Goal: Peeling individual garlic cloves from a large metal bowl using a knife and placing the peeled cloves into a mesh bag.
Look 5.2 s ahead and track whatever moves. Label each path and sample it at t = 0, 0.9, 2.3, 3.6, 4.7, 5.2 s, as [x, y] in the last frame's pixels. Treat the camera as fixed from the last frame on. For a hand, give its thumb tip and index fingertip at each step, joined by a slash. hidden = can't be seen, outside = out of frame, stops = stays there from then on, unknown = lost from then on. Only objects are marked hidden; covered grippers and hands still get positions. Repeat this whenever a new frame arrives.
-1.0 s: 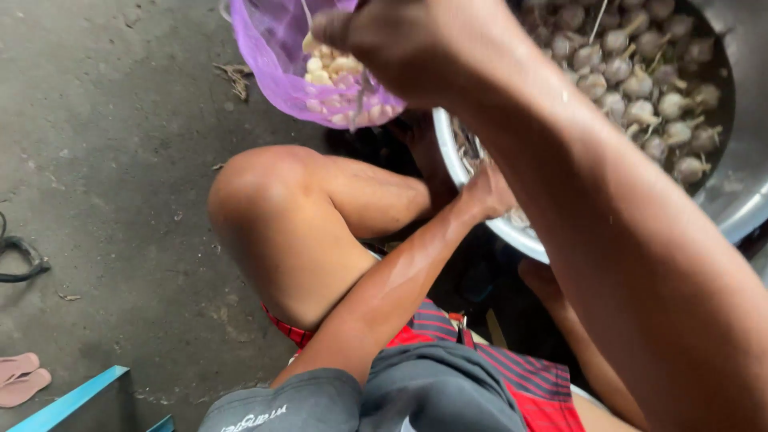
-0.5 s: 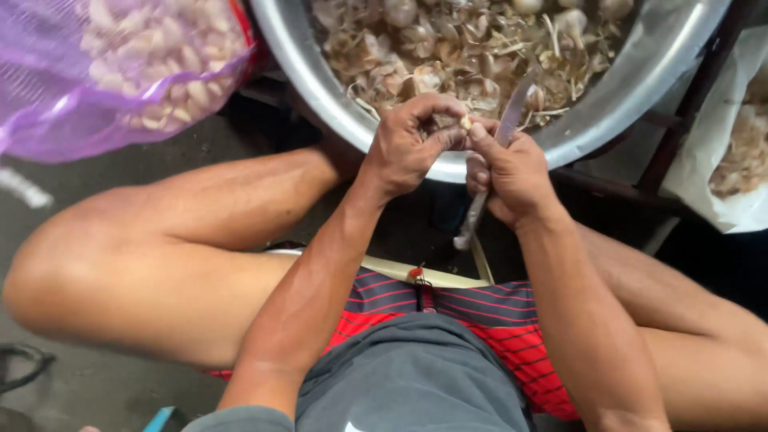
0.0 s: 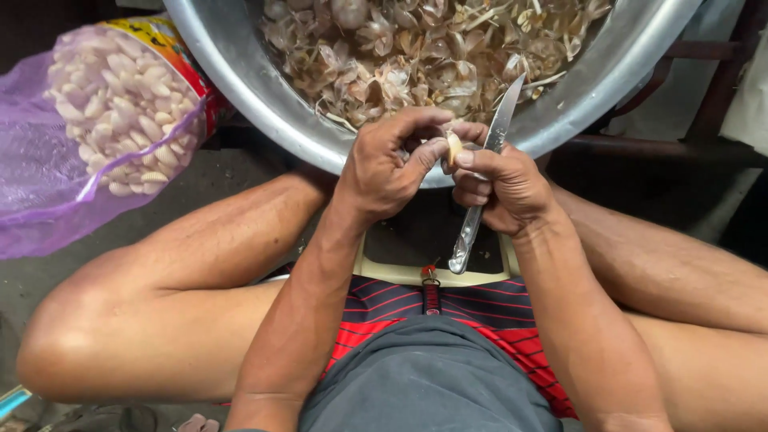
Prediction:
metal knife: [485, 173] [486, 181] [494, 173] [514, 171] hidden [484, 137]
small pale garlic clove: [454, 148] [444, 149] [448, 160] [471, 137] hidden hidden
garlic clove with tan skin: hidden hidden hidden hidden [369, 86] [419, 137]
left hand: [448, 142]/[453, 120] [445, 134]/[440, 132] [414, 141]/[422, 125] [370, 122]/[371, 93] [365, 99]/[364, 63] [417, 164]/[414, 130]
right hand: [463, 157]/[458, 133] [461, 165]/[456, 154] [455, 167]/[450, 147] [490, 139]/[479, 127] unknown

